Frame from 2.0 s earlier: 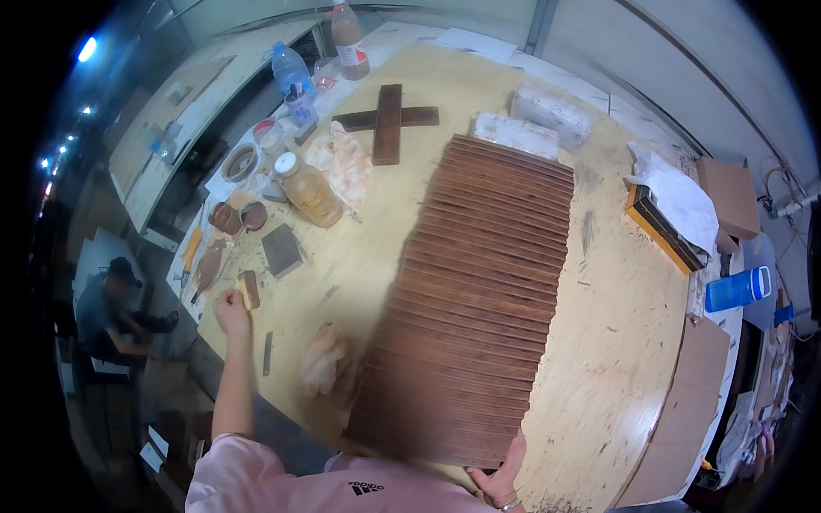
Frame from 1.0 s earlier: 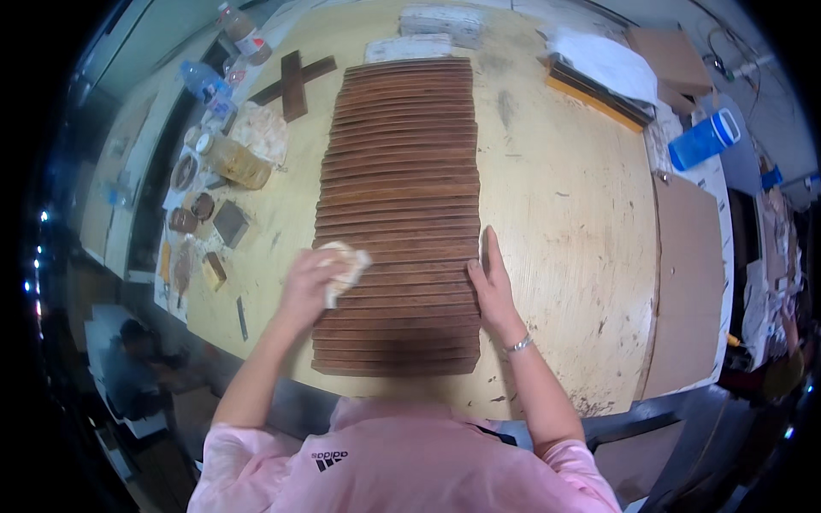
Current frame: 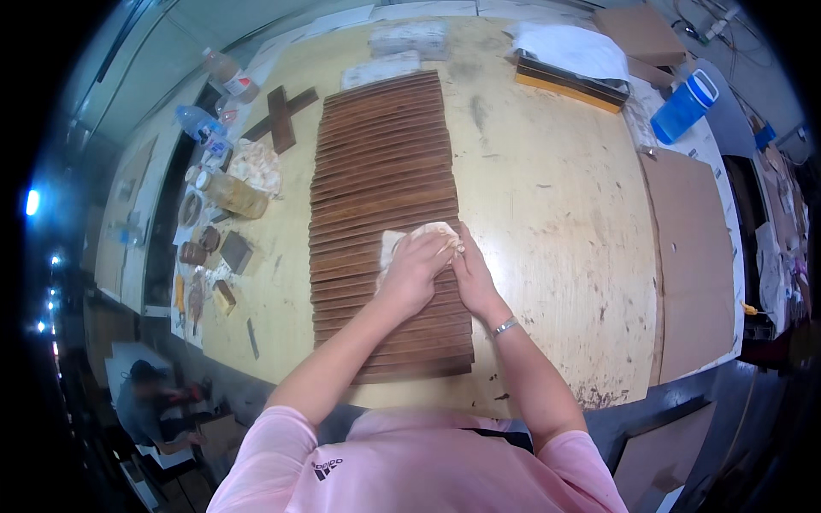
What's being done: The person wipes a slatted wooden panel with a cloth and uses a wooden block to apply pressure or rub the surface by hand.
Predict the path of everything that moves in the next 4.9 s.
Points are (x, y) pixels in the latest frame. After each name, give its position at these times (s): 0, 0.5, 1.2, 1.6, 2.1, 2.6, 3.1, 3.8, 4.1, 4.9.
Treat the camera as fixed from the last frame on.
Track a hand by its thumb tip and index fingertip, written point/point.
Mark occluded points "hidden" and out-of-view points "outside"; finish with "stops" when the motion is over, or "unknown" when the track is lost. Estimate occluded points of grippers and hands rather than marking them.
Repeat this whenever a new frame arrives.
stained white cloth: (418, 249) (418, 244) (360, 244) (334, 265) stops
small yellow block: (224, 296) (224, 296) (224, 296) (224, 296) (232, 292) (342, 217) (479, 222) (444, 227) (409, 235) (219, 282)
left hand: (436, 264)/(455, 249) (427, 260)/(449, 245) (344, 252)/(363, 236) (304, 286)/(296, 264) (230, 299)/(229, 303) (335, 236)/(330, 206) (442, 234)/(464, 210) (410, 241)/(418, 213) (383, 252)/(387, 226) (226, 280)/(216, 279)
right hand: (453, 253)/(464, 225) (458, 254)/(467, 226) (453, 253)/(463, 224) (457, 251)/(466, 225) (471, 254)/(479, 229) (448, 273)/(466, 236) (439, 271)/(461, 240) (439, 271)/(462, 237) (442, 272)/(461, 238) (456, 271)/(470, 237)

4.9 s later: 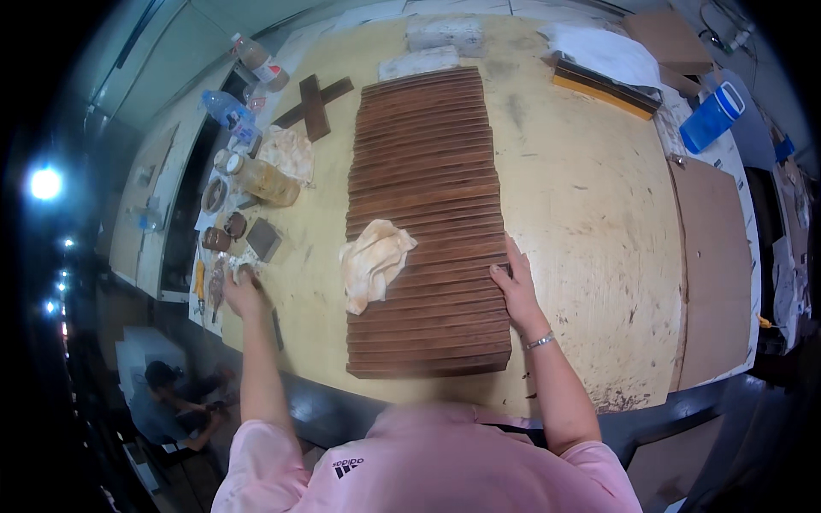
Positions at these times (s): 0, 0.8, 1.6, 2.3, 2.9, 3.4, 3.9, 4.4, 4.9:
stained white cloth: (375, 262) (395, 255) (442, 258) (475, 245) (469, 240) (445, 245) (470, 239) (441, 246) (419, 266)
small yellow block: (241, 272) (229, 319) stops
left hand: (248, 270)/(237, 269) (389, 263)/(394, 248) (435, 282)/(445, 265) (458, 269)/(470, 261) (472, 260)/(490, 238) (449, 268)/(470, 254) (477, 263)/(499, 247) (440, 272)/(469, 257) (439, 303)/(457, 283)

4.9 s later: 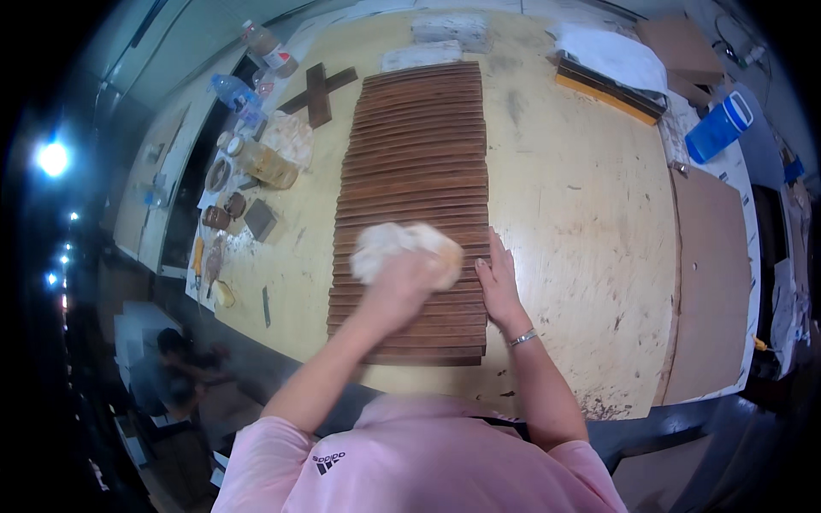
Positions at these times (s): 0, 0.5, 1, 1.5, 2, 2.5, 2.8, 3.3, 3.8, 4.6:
stained white cloth: (405, 253) (395, 267) (395, 267) (395, 267) (395, 267) (395, 267) (401, 271) (440, 272) (337, 304) (329, 273)
left hand: (423, 292)/(441, 273) (440, 425)/(442, 381) outside/(492, 496) outside outside outside/(393, 509) (395, 296)/(407, 253) (439, 304)/(472, 292) (336, 298)/(341, 279) (325, 285)/(322, 253)
right hand: (477, 261)/(493, 229) (483, 254)/(495, 223) (487, 246)/(497, 217) (502, 242)/(514, 225) (512, 307)/(528, 281) (496, 312)/(516, 285) (465, 342)/(502, 289) (462, 347)/(498, 293) (471, 314)/(507, 278) (468, 334)/(517, 284)

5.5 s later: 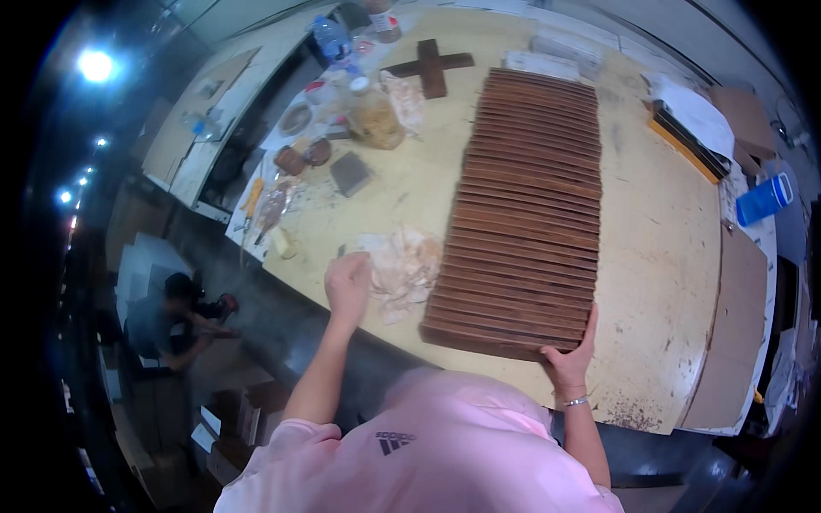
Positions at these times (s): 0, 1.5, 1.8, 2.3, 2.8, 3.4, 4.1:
small yellow block: (281, 242) (569, 275) (596, 279) (532, 278) (572, 280) (575, 291) (303, 228)
left hand: (366, 265)/(365, 255) (532, 270)/(555, 260) (552, 274)/(574, 263) (507, 268)/(516, 264) (537, 283)/(554, 258) (545, 299)/(558, 273) (303, 229)/(294, 226)
right hand: (539, 347)/(593, 301) (524, 343)/(585, 299) (522, 343)/(584, 298) (523, 342)/(585, 297) (525, 341)/(587, 297) (524, 343)/(586, 298) (538, 347)/(591, 304)

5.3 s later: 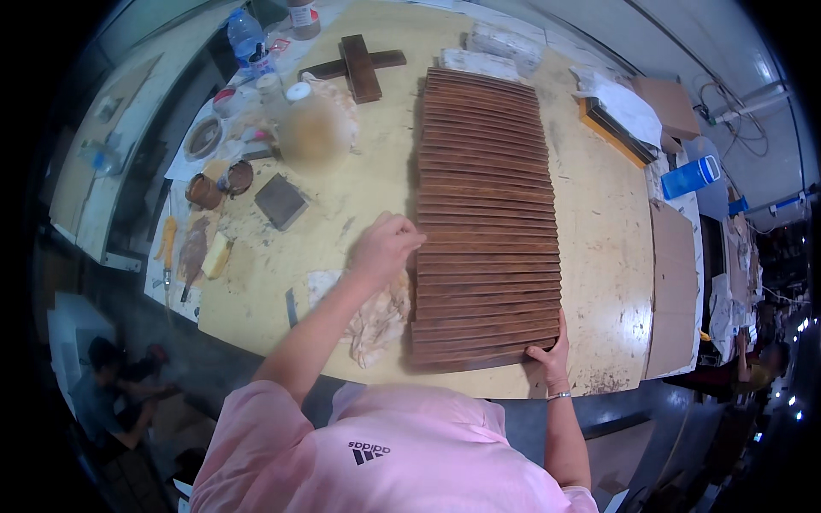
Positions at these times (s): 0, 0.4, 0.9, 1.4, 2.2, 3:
stained white cloth: (372, 314) (372, 314) (350, 278) (377, 285) (449, 334) (472, 331)
left hand: (414, 246)/(421, 237) (407, 247)/(407, 244) (360, 293)/(379, 273) (376, 288)/(392, 276) (449, 349)/(467, 339) (456, 346)/(469, 337)
right hand: (523, 350)/(557, 308) (524, 351)/(557, 309) (525, 350)/(558, 308) (518, 349)/(551, 306) (503, 353)/(545, 299) (503, 352)/(544, 298)

